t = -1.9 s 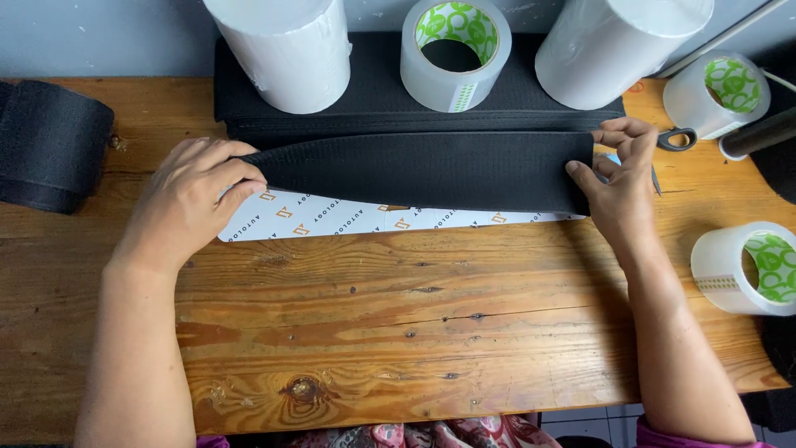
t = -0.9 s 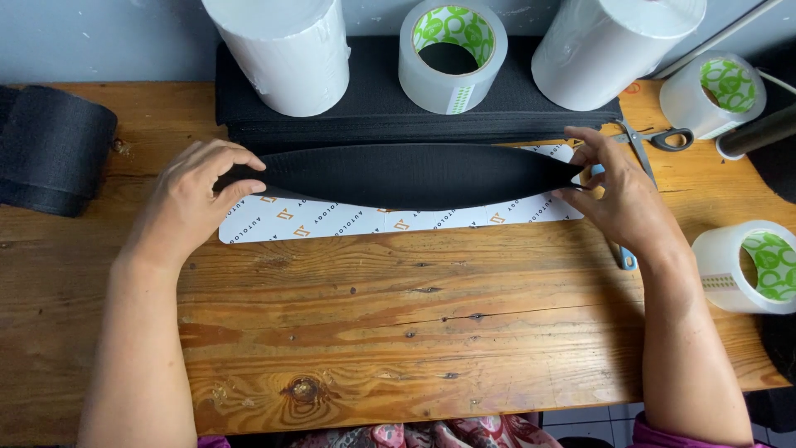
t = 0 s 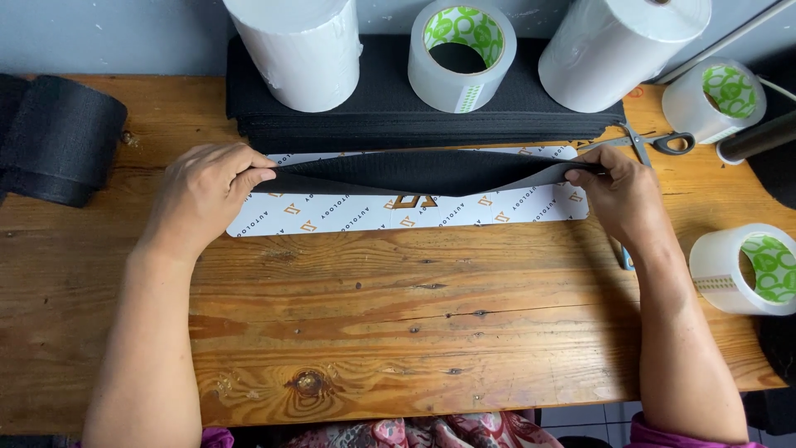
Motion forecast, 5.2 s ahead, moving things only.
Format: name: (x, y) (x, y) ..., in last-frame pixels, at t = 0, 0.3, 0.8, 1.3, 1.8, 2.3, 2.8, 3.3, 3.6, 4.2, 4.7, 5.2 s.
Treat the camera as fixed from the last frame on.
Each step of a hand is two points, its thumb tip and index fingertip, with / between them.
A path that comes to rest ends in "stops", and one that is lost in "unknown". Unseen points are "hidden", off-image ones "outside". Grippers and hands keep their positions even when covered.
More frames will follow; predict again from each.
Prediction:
left hand: (273, 173)/(267, 170) (272, 181)/(285, 162) (294, 194)/(295, 174) (292, 185)/(281, 174) (291, 185)/(280, 172) (293, 215)/(294, 162) (309, 231)/(305, 167) (321, 260)/(326, 176) (319, 227)/(319, 175) (297, 213)/(296, 151) (294, 184)/(292, 164) (290, 177)/(287, 166)
right hand: (574, 174)/(575, 173) (575, 182)/(572, 150) (549, 193)/(547, 166) (560, 178)/(560, 170) (557, 178)/(554, 176) (547, 209)/(549, 165) (559, 188)/(550, 176) (569, 169)/(566, 168) (561, 172)/(557, 167) (560, 179)/(559, 167) (551, 186)/(541, 174) (555, 176)/(557, 180)

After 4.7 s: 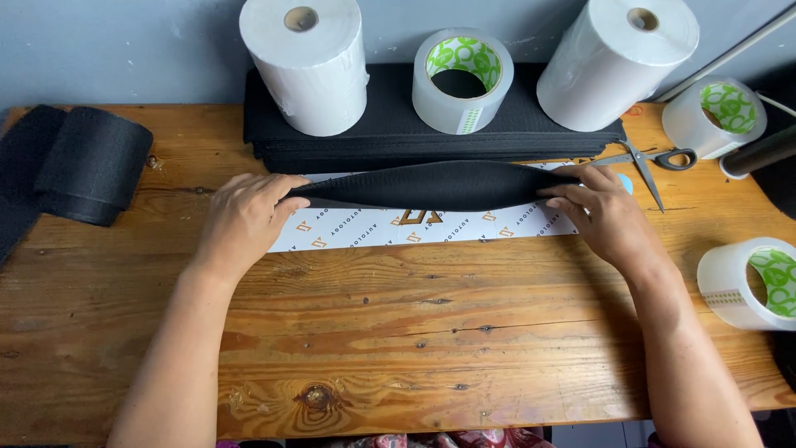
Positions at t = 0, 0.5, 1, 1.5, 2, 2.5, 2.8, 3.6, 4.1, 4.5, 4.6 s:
left hand: (305, 203)/(303, 183) (301, 196)/(298, 186) (312, 212)/(318, 170) (304, 206)/(320, 197) (321, 210)/(322, 202) (323, 206)/(313, 206) (321, 206)/(311, 206) (308, 216)/(311, 196) (313, 211)/(308, 203) (313, 215)/(318, 200) (318, 211)/(316, 201)
right hand: (553, 202)/(542, 190) (556, 191)/(558, 196) (553, 197)/(550, 187) (553, 198)/(545, 191) (531, 212)/(531, 192) (537, 205)/(544, 202) (541, 204)/(547, 200) (552, 200)/(554, 191) (557, 195)/(557, 189) (545, 212)/(540, 191) (540, 215)/(543, 191)

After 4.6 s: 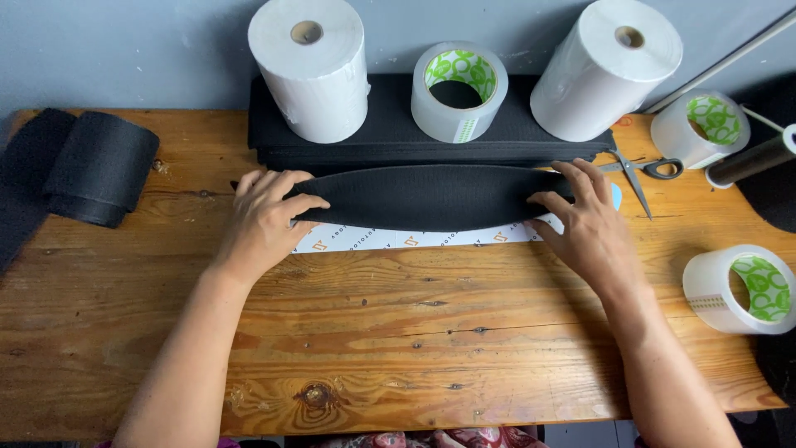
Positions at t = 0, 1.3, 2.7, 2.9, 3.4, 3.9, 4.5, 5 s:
black fabric strip: (423, 198) (397, 198) (403, 196) (407, 199) (414, 197) (405, 195) (424, 209) (432, 113)
large white roll: (311, 71) (314, 66) (161, 219) stops
clear tape roll with green core: (459, 91) (459, 91) (459, 91) (459, 91) (454, 61) (421, 291) (409, 293) (409, 293)
left hand: (320, 215)/(319, 205) (364, 84)/(277, 16) (275, 214)/(141, 129) (438, 164)/(416, 70) (457, 121)/(434, 91) (402, 342)/(397, 305) (317, 260)/(325, 191) (258, 139)/(275, 109)
right hand: (534, 221)/(537, 197) (513, 218)/(512, 209) (520, 218)/(511, 208) (516, 217)/(518, 209) (520, 213)/(520, 207) (520, 215)/(521, 209) (543, 214)/(543, 208) (581, 141)/(585, 133)

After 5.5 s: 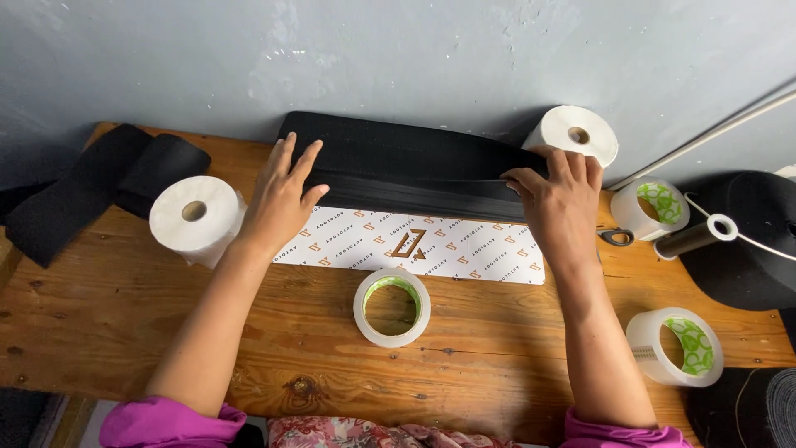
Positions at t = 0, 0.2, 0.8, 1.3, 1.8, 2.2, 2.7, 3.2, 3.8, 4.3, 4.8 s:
black fabric strip: (417, 159) (417, 157) (395, 151) (453, 163) (439, 167) (440, 168) (440, 165) (436, 160) stops
large white roll: (568, 144) (568, 144) (568, 144) (568, 144) (576, 145) (578, 146) (581, 145) (721, 131) (502, 270) (485, 319) (483, 335)
left hand: (325, 189)/(318, 142) (344, 187)/(334, 149) (466, 186)/(465, 138) (465, 173)/(460, 144) (464, 181)/(458, 168) (466, 181)/(466, 163) (461, 178)/(461, 156) (467, 181)/(464, 156) (469, 185)/(465, 158) (458, 182)/(467, 157) (452, 183)/(468, 160)
right hand: (509, 179)/(513, 175) (512, 184)/(515, 180) (509, 186)/(513, 183) (578, 166)/(597, 139) (551, 168)/(585, 142) (589, 163)/(583, 140) (581, 178)/(598, 147) (743, 161)/(778, 138) (512, 310)/(518, 268) (499, 363)/(494, 323) (548, 326)/(527, 289)

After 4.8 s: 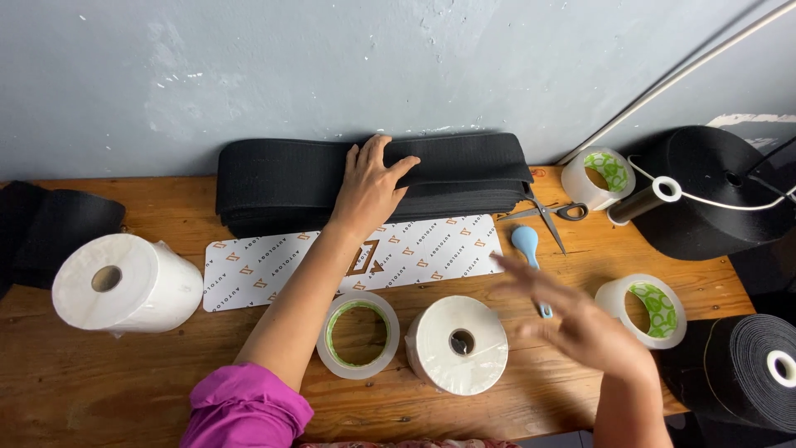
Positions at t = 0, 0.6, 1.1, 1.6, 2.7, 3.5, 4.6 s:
left hand: (402, 186)/(413, 161) (406, 180)/(405, 171) (398, 179)/(400, 165) (417, 199)/(408, 165) (414, 198)/(407, 166) (359, 200)/(343, 159) (268, 177)/(244, 148)
right hand: (519, 334)/(493, 293) (488, 169)/(492, 163) (498, 164)/(498, 158) (502, 183)/(498, 170) (463, 180)/(471, 147) (450, 191)/(458, 161) (459, 185)/(472, 155)

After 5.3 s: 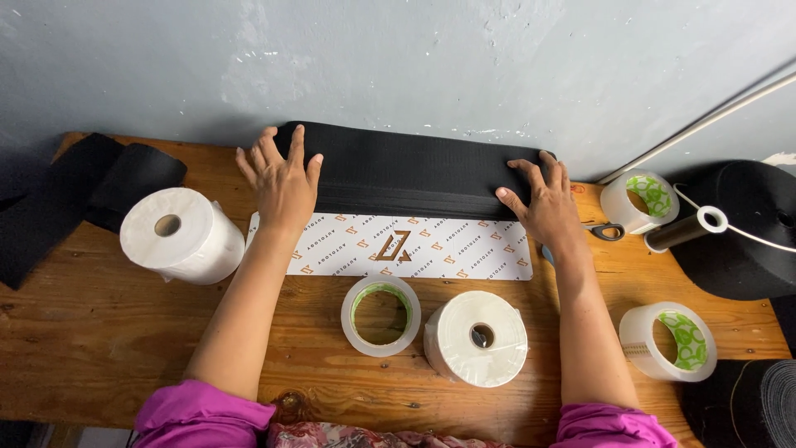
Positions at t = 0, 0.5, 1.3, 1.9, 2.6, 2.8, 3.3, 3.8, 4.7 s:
large white roll: (475, 337) (475, 337) (475, 337) (475, 337) (525, 276) (572, 179) (528, 148) (537, 148) (537, 148)
left hand: (317, 157)/(300, 130) (374, 179)/(388, 158) (411, 219)/(435, 183) (409, 220)/(441, 179) (405, 218)/(438, 178) (407, 217)/(440, 176) (401, 218)/(435, 180) (400, 221)/(433, 179) (215, 245)/(105, 178)
right hand: (496, 190)/(512, 163) (495, 191)/(510, 164) (500, 191)/(517, 157) (455, 361)/(454, 286) (512, 316)/(535, 249) (549, 197)/(588, 144) (503, 153)/(532, 109) (431, 211)/(445, 162) (408, 221)/(416, 173)

